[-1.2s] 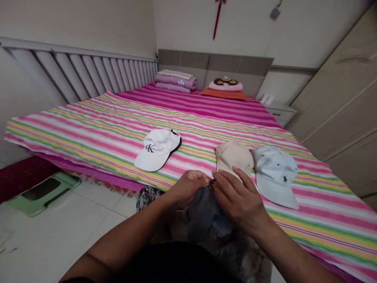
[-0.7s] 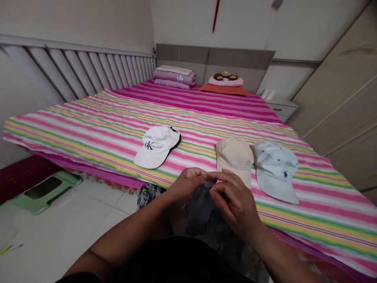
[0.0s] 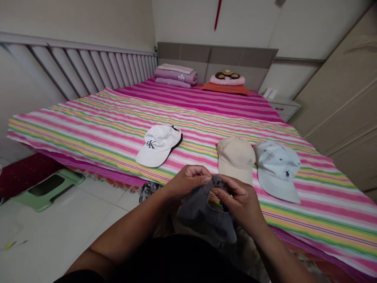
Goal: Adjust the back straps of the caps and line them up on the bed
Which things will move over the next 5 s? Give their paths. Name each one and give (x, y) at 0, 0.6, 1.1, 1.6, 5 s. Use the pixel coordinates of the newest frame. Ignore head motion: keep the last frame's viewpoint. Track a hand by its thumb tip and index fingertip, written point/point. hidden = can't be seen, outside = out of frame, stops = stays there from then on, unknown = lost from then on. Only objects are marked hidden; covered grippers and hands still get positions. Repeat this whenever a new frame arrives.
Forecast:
gray "Always" cap: (204, 215) (205, 217) (205, 218) (204, 226) hidden
left hand: (212, 178)/(211, 179) (211, 184)/(205, 187) (206, 178)/(207, 182) (210, 190)/(209, 195) unknown
right hand: (213, 188)/(211, 178) (215, 189)/(214, 182) (215, 190)/(213, 183) (217, 187)/(220, 184) unknown

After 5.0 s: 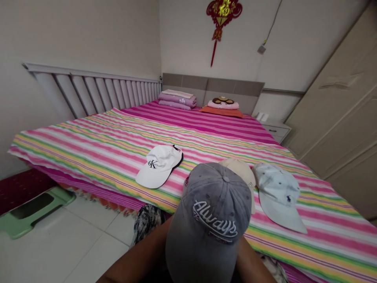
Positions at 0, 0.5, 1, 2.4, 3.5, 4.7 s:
gray "Always" cap: hidden (204, 219) (191, 214) (202, 170) stops

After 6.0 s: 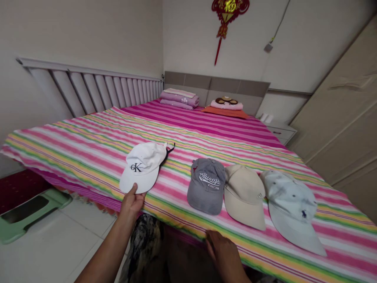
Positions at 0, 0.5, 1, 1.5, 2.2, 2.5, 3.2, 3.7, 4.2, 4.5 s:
white CK cap: (142, 166) (138, 166) (154, 153) (209, 210) (223, 246) (222, 270) outside outside outside outside
left hand: (138, 183)/(132, 176) (129, 186)/(128, 188) (149, 189)/(144, 177) (180, 241)/(190, 229) (184, 223)/(198, 210) (191, 229)/(203, 214) (214, 238)/(211, 232) (218, 242)/(220, 229) (217, 238)/(216, 228) (215, 262)/(218, 231)
right hand: (211, 240)/(205, 235) (211, 238)/(207, 236) (204, 227)/(201, 230) (233, 220)/(218, 205) (265, 255)/(243, 226) (284, 270)/(263, 266) (288, 260)/(280, 262) (245, 248)/(245, 262) (235, 244)/(239, 261) (234, 246)/(237, 263)

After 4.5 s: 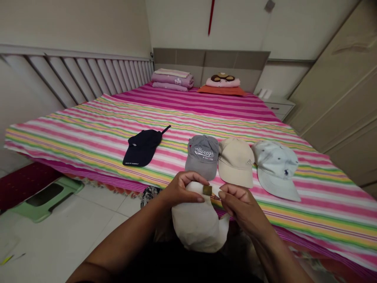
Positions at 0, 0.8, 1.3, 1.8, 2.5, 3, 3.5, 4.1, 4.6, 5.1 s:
left hand: (203, 202)/(207, 185) (207, 197)/(211, 185) (207, 196)/(210, 186) (206, 197)/(207, 186) (204, 194)/(204, 184) (200, 192)/(201, 182) (202, 196)/(204, 186) (190, 182)/(203, 179) (204, 193)/(204, 183) (205, 196)/(205, 186)
right hand: (218, 190)/(221, 202) (215, 194)/(217, 204) (214, 190)/(219, 200) (213, 189)/(214, 195) (213, 191)/(215, 198) (212, 191)/(215, 197) (210, 189)/(214, 196) (207, 190)/(212, 195) stops

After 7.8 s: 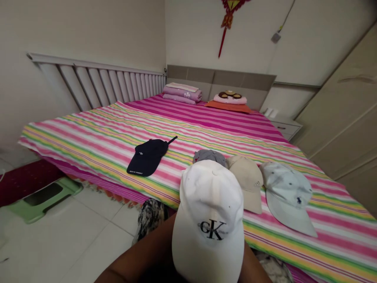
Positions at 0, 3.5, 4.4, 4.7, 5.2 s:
white CK cap: hidden (172, 190) (176, 158) (176, 158) (174, 160)

